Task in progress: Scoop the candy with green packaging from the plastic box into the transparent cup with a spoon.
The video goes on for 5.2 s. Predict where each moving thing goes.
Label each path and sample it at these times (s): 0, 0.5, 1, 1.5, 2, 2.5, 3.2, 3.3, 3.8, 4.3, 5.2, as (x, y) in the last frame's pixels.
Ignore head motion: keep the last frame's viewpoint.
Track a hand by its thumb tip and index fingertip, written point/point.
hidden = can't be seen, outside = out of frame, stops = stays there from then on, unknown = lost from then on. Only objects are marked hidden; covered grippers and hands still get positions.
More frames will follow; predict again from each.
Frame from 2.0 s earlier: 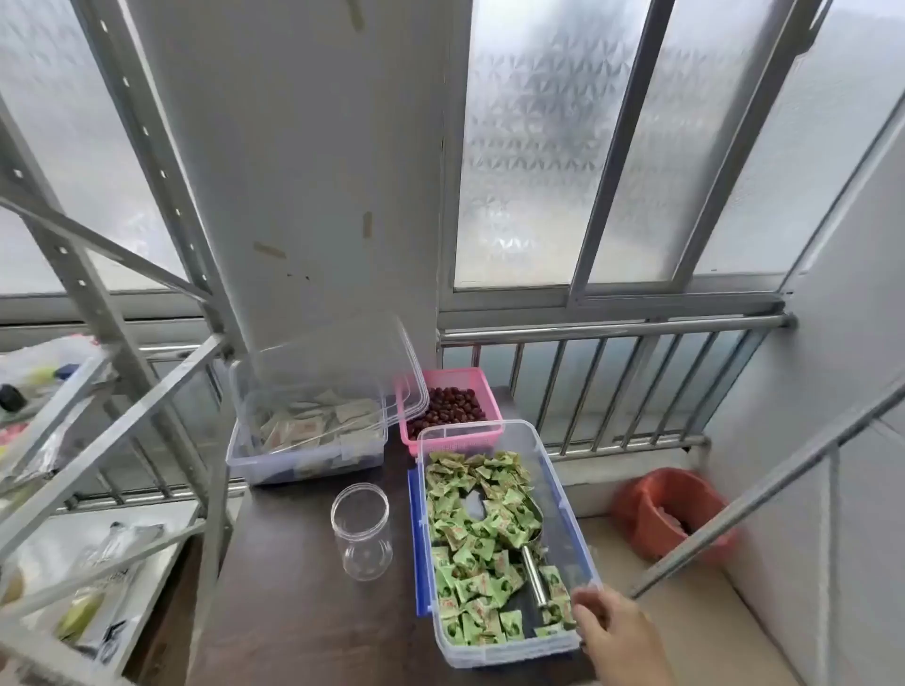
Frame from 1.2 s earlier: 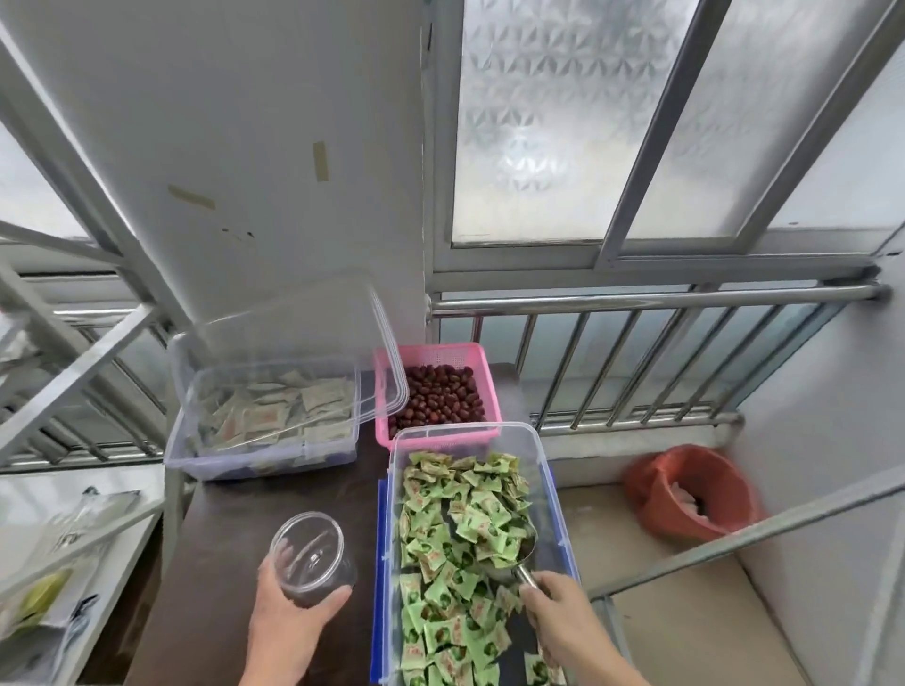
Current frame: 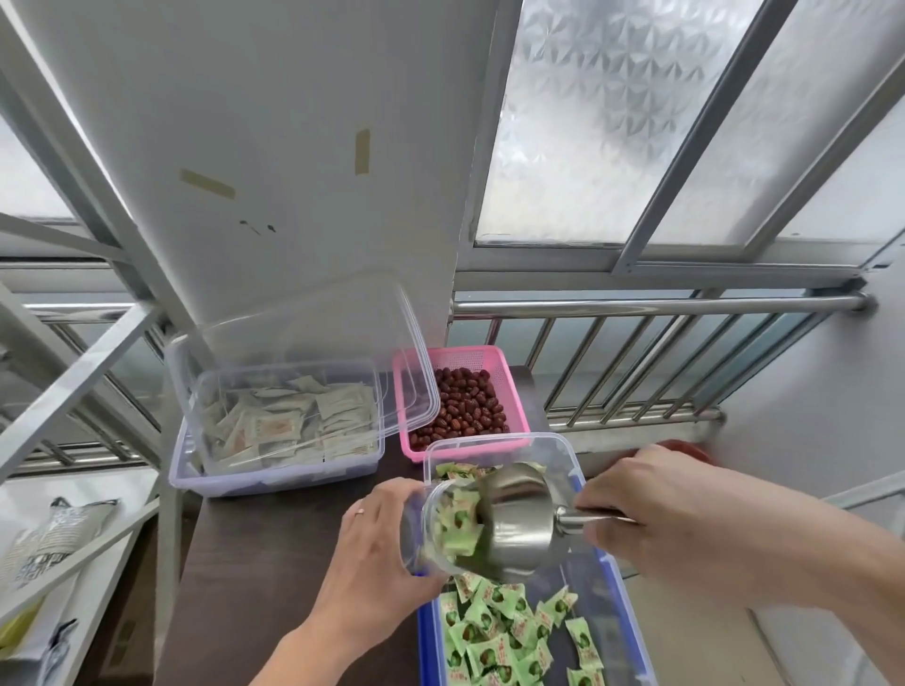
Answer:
transparent plastic cup: (440, 528) (384, 541) (381, 565) (370, 603) (382, 601) (431, 565) (468, 571) (467, 570) (413, 571) (407, 593) (449, 568)
metal scoop: (520, 521) outside (532, 606) (502, 563) (516, 558) (611, 564) (603, 589) (620, 588) (560, 654) (519, 528) (632, 580)
bunch of green-wrapped candies: (458, 521) (381, 555) (381, 579) (371, 617) (379, 615) (408, 582) (456, 571) (453, 575) (414, 581) (406, 602) (438, 574)
left hand: (447, 573)/(427, 490) (419, 596)/(376, 524) (420, 625)/(368, 541) (418, 666)/(354, 575) (425, 667)/(368, 574) (455, 629)/(416, 534) (489, 631)/(458, 535) (485, 633)/(452, 540) (459, 643)/(396, 545) (447, 670)/(391, 568) (466, 630)/(426, 534)
right hand: (584, 512)/(625, 515) outside (564, 665)/outside (521, 616)/(522, 637) (538, 614)/(533, 634) (679, 618)/(641, 606) (701, 585)/(691, 592) (728, 600)/(712, 616) outside (533, 576)/(533, 597) outside/(657, 635)

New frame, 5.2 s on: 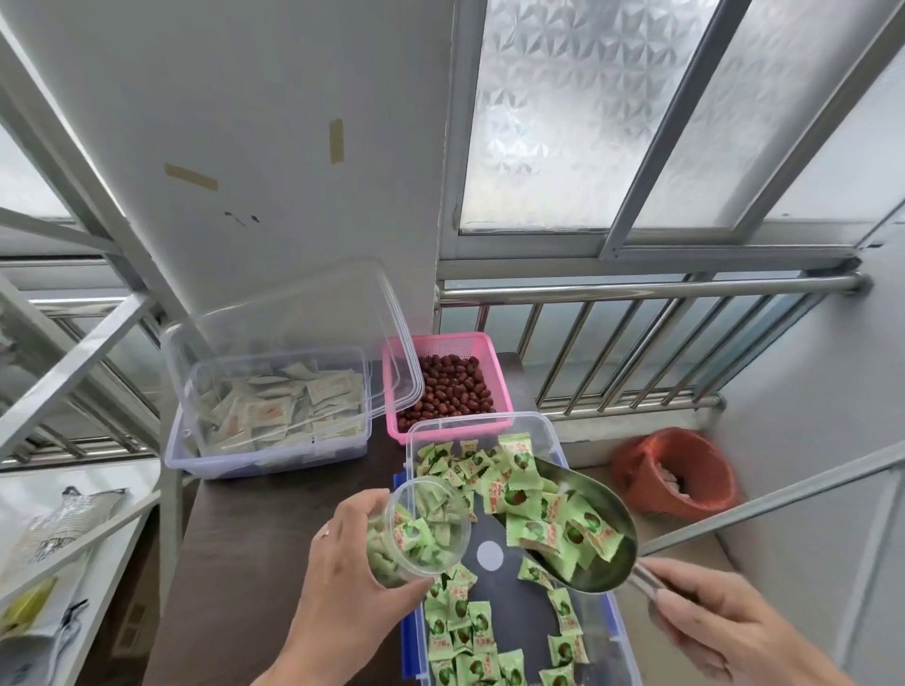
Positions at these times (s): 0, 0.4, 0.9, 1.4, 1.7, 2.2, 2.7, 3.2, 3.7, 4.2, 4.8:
transparent plastic cup: (419, 532) (439, 531) (440, 535) (356, 522) (341, 552) (356, 568) (374, 560) (423, 521) (468, 506) (472, 508) (476, 506)
metal scoop: (584, 535) (574, 542) (565, 530) (540, 619) (476, 550) (471, 505) (476, 508) (588, 508) (578, 489) (597, 474) (570, 484)
bunch of green-wrapped candies: (407, 537) (429, 534) (449, 530) (360, 517) (339, 549) (351, 567) (370, 557) (424, 519) (473, 505) (482, 497) (480, 500)
left hand: (434, 589)/(397, 500) (447, 589)/(423, 491) (464, 599)/(427, 502) (408, 576)/(338, 504) (397, 614)/(324, 536) (409, 637)/(342, 551) (420, 631)/(360, 541) (439, 580)/(402, 495) (491, 571)/(457, 484) (503, 575)/(463, 477) (512, 575)/(472, 483)
right hand: (675, 638)/(609, 588) (646, 558)/(625, 570) (662, 519)/(675, 545) (587, 659)/outside (508, 588)/(513, 617) (488, 554)/(479, 576) (495, 555)/(489, 581) (673, 582)/(618, 552) (668, 486)/(695, 523) (683, 467)/(688, 477) (644, 471)/(691, 487)

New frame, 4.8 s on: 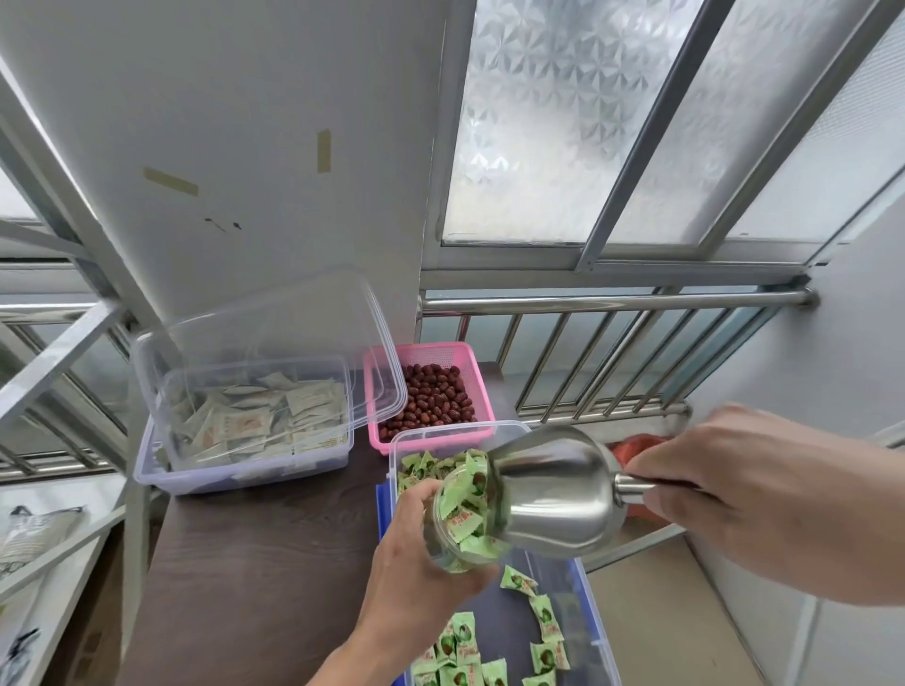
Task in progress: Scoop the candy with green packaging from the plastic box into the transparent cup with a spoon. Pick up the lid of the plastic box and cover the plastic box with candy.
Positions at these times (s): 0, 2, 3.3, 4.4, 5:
transparent plastic cup: (465, 515) (308, 576) stops
metal scoop: (560, 491) (469, 540) stops
clear plastic box lid: (269, 368) (269, 368) (491, 487) (459, 543) (463, 543)
bunch of green-wrapped candies: (467, 509) (312, 569) stops

